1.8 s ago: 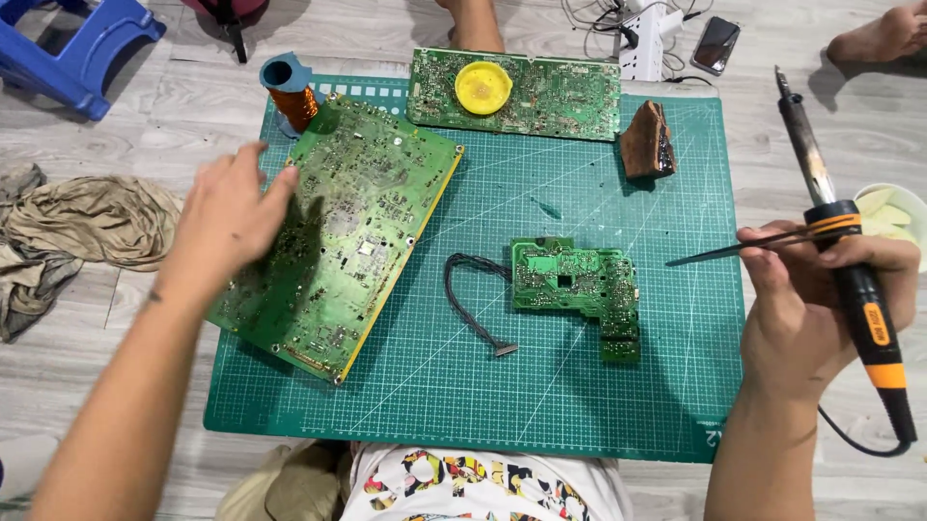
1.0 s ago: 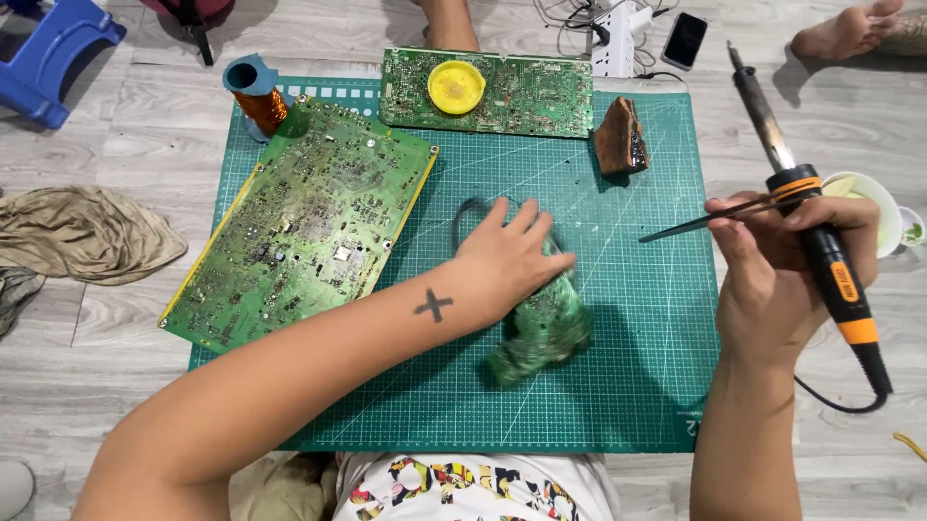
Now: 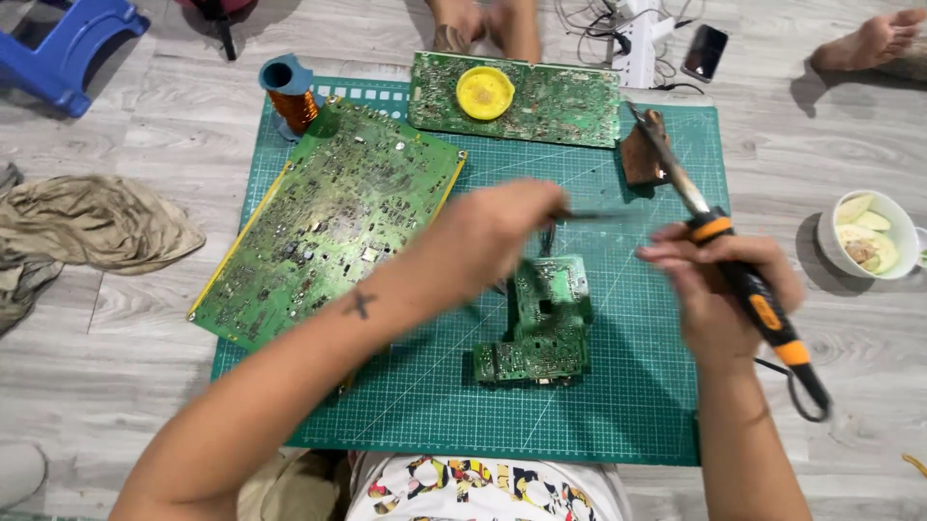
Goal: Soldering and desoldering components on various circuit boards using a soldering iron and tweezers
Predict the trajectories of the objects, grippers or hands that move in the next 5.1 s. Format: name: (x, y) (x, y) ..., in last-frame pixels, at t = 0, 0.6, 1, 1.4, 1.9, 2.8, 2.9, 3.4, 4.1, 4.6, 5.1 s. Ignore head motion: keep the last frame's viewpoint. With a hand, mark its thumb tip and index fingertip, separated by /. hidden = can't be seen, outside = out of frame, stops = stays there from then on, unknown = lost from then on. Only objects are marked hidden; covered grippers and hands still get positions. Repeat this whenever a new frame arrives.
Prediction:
black and orange soldering iron: (720, 243) (783, 245) (783, 246) (782, 246) (774, 245) (775, 244) (771, 245) (772, 245) (762, 247) (762, 245) (757, 240)
metal tweezers: (569, 214) (454, 89) (451, 90) (450, 85) (459, 82) (468, 103) (465, 100) (458, 88) (465, 102) (464, 105) (408, 104)
left hand: (545, 217)/(556, 206) (429, 93)/(439, 82) (428, 92)/(438, 85) (427, 89)/(437, 84) (437, 90)/(447, 77) (455, 99)/(462, 94) (452, 96)/(460, 91) (445, 92)/(453, 83) (456, 100)/(450, 102) (454, 96)/(453, 93) (425, 101)/(419, 115)
right hand: (673, 261)/(715, 253) (806, 254)/(800, 192) (808, 252)/(793, 195) (802, 249)/(791, 194) (799, 252)/(785, 197) (803, 253)/(782, 198) (801, 252)/(779, 199) (804, 257)/(780, 199) (820, 259)/(765, 204) (819, 260)/(764, 204) (810, 242)/(782, 212)

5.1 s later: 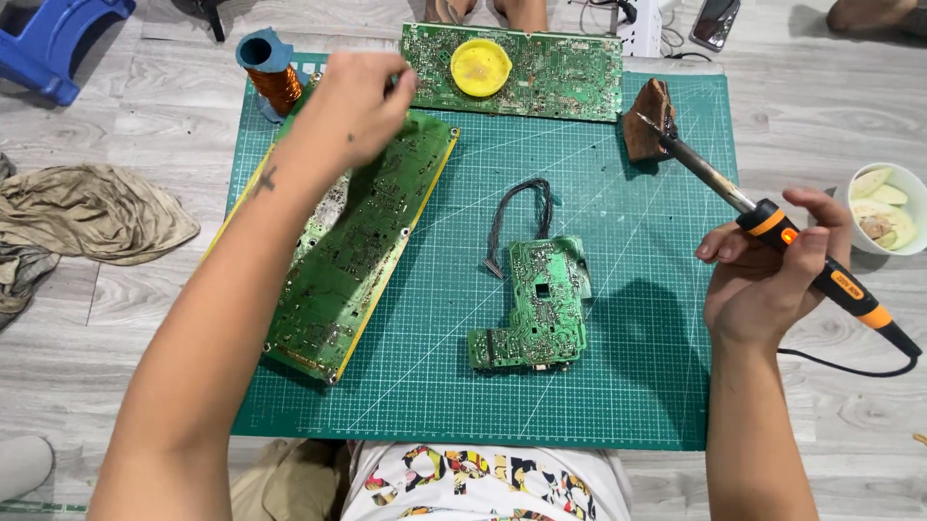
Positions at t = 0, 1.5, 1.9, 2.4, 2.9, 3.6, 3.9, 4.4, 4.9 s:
black and orange soldering iron: (769, 226) (666, 199) (725, 188) (765, 174) (761, 175) (721, 184) (759, 180) (772, 194) (731, 249)
metal tweezers: (394, 81) (449, 343) (455, 277) (549, 293) (540, 284) (469, 263) (510, 262) (524, 278) (477, 284)
small L-shaped green circuit board with cable: (543, 305) (535, 319) (528, 318) (536, 310) (518, 290) (503, 244) (506, 245) (526, 256) (526, 256)
left hand: (413, 77)/(407, 93) (463, 367)/(469, 321) (428, 280)/(449, 243) (573, 357)/(528, 294) (497, 328)/(520, 276) (484, 305)/(448, 245) (533, 343)/(483, 244) (480, 333)/(503, 255) (466, 285)/(441, 285)
right hand: (828, 228)/(798, 195) (697, 188)/(680, 185) (761, 185)/(749, 178) (811, 171)/(784, 151) (806, 176)/(777, 155) (762, 176)/(724, 164) (799, 174)/(757, 158) (807, 192)/(771, 170) (772, 247)/(731, 224)

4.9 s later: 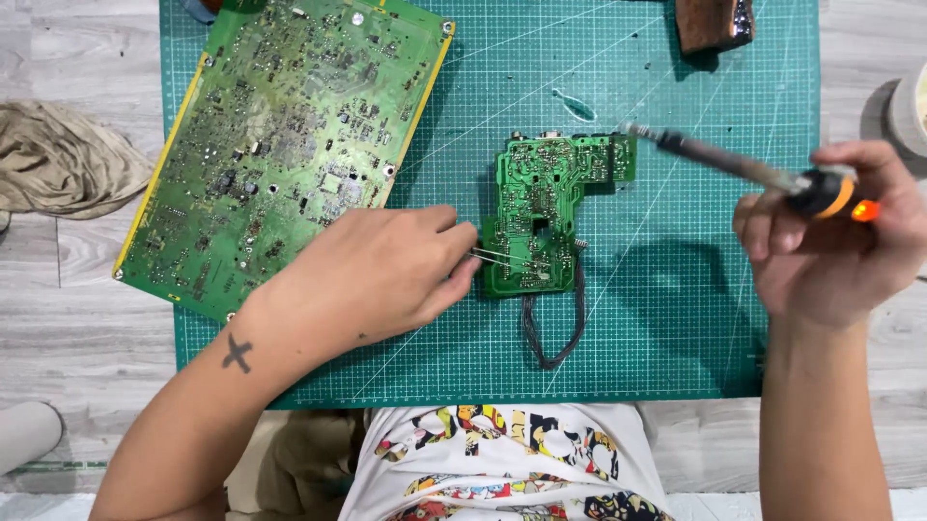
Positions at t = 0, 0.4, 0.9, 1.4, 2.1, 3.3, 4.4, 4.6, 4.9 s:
black and orange soldering iron: (826, 194) (771, 271) (715, 310) (702, 308) stops
metal tweezers: (479, 253) (469, 258) (464, 265) (464, 265) (470, 265) stops
left hand: (466, 256)/(434, 256) (452, 261)/(431, 256) (440, 261)/(419, 261) (447, 262)/(427, 262) (450, 263)/(431, 262) (455, 261)/(440, 255) stops
right hand: (892, 193)/(832, 158) (820, 262)/(794, 258) (745, 294)/(739, 301) (721, 290)/(718, 300) (722, 288)/(720, 298) (726, 291)/(717, 297) stops

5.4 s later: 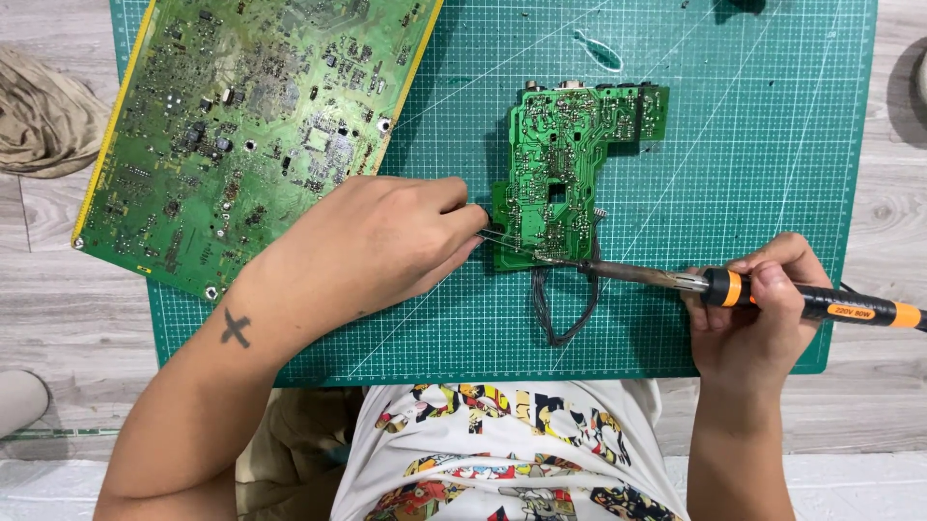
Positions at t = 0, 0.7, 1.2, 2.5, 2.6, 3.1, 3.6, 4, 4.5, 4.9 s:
black and orange soldering iron: (739, 289) (753, 281) (750, 287) (750, 298) (746, 297) (746, 303) (744, 302) (742, 310) (812, 222) (811, 132)
metal tweezers: (485, 234) (487, 221) (486, 215) outside outside outside outside outside (501, 93) (470, 173)
left hand: (466, 234)/(441, 230) (465, 223)/(441, 220) (458, 224)/(460, 212) outside outside outside outside outside (445, 111)/(479, 74) (456, 177)/(435, 167)
right hand: (767, 271)/(754, 281) (784, 261)/(768, 272) (785, 262)/(764, 274) (778, 271)/(763, 284) (775, 273)/(760, 285) (774, 278)/(760, 288) (771, 279)/(757, 293) (770, 287)/(757, 299) (881, 191)/(812, 187) (843, 99)/(797, 118)

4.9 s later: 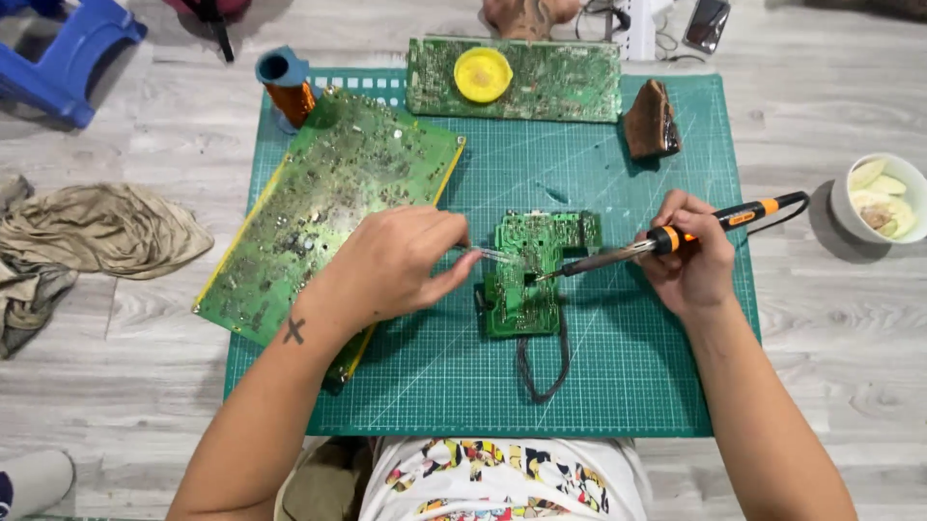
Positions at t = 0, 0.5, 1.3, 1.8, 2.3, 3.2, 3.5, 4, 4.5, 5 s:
black and orange soldering iron: (671, 237) (652, 264) (663, 248) (654, 252) (673, 211) (674, 245) (697, 243) (591, 199) stops
metal tweezers: (477, 250) (477, 291) (504, 298) (486, 301) (496, 296) (518, 294) (508, 292) (475, 262) (442, 265) (251, 231)
small L-shaped green circuit board with cable: (532, 268) (532, 268) (532, 268) (532, 268) (532, 268) (534, 266) (532, 258) (520, 236) stops
left hand: (469, 251)/(457, 248) (481, 297)/(466, 287) (494, 298)/(486, 288) (486, 307)/(476, 297) (489, 328)/(476, 291) (491, 338)/(488, 302) (482, 325)/(482, 292) (439, 281)/(446, 269) (425, 272)/(435, 259) (261, 242)/(234, 254)
right hand: (678, 219)/(663, 231) (646, 246)/(639, 253) (671, 231)/(659, 235) (653, 234)/(647, 240) (696, 199)/(674, 188) (732, 264)/(680, 245) (740, 263)/(716, 238) (559, 257)/(579, 221) (567, 245)/(582, 223) (568, 257)/(581, 229)

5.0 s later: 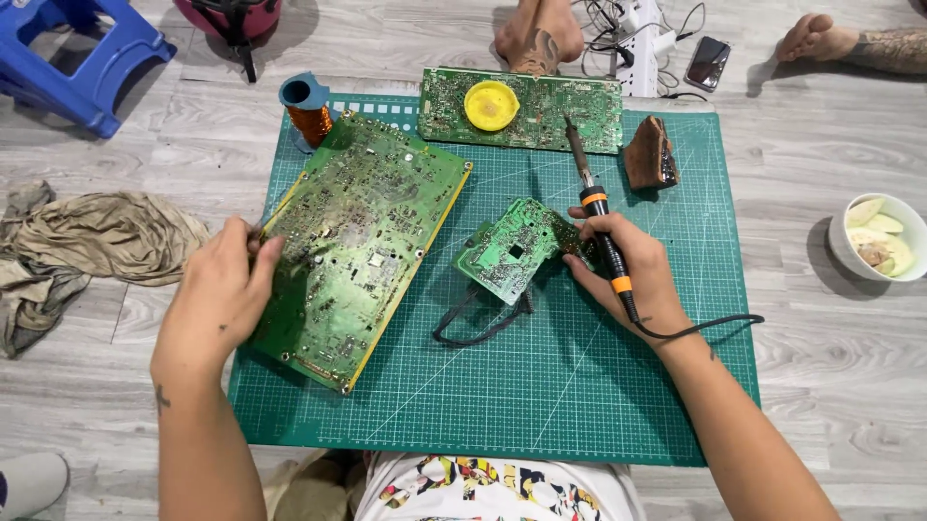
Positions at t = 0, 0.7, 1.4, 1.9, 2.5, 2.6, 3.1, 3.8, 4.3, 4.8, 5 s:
black and orange soldering iron: (600, 216) (607, 230) (614, 226) (614, 225) (613, 228) (614, 230) (612, 230) (608, 232) (622, 241) (646, 251) (658, 248)
metal tweezers: (265, 230) (296, 257) (387, 305) (427, 300) (342, 282) (335, 284) (343, 301) (351, 292) (392, 304) (389, 270) (407, 253)
small L-shaped green circuit board with cable: (523, 245) (531, 258) (539, 244) (539, 246) (536, 249) (535, 250) (532, 252) (536, 248) (550, 256) (571, 264) (577, 261)
large green circuit board with yellow edges: (352, 246) (408, 255) (445, 268) stops
left hand: (274, 241)/(247, 252) (325, 289)/(301, 296) (403, 320)/(394, 316) (457, 330)/(446, 334) (372, 316)/(349, 326) (356, 317)/(333, 327) (358, 314)/(341, 323) (367, 314)/(346, 321) (407, 326)/(389, 309) (385, 291)/(381, 297) (392, 266)/(389, 276)
right hand: (572, 267)/(586, 240) (576, 272)/(591, 251) (578, 284)/(602, 251) (580, 276)/(602, 248) (576, 280)/(601, 251) (577, 273)/(598, 248) (574, 273)/(594, 249) (575, 275)/(593, 248) (584, 300)/(605, 261) (598, 293)/(624, 265) (607, 290)/(639, 262)

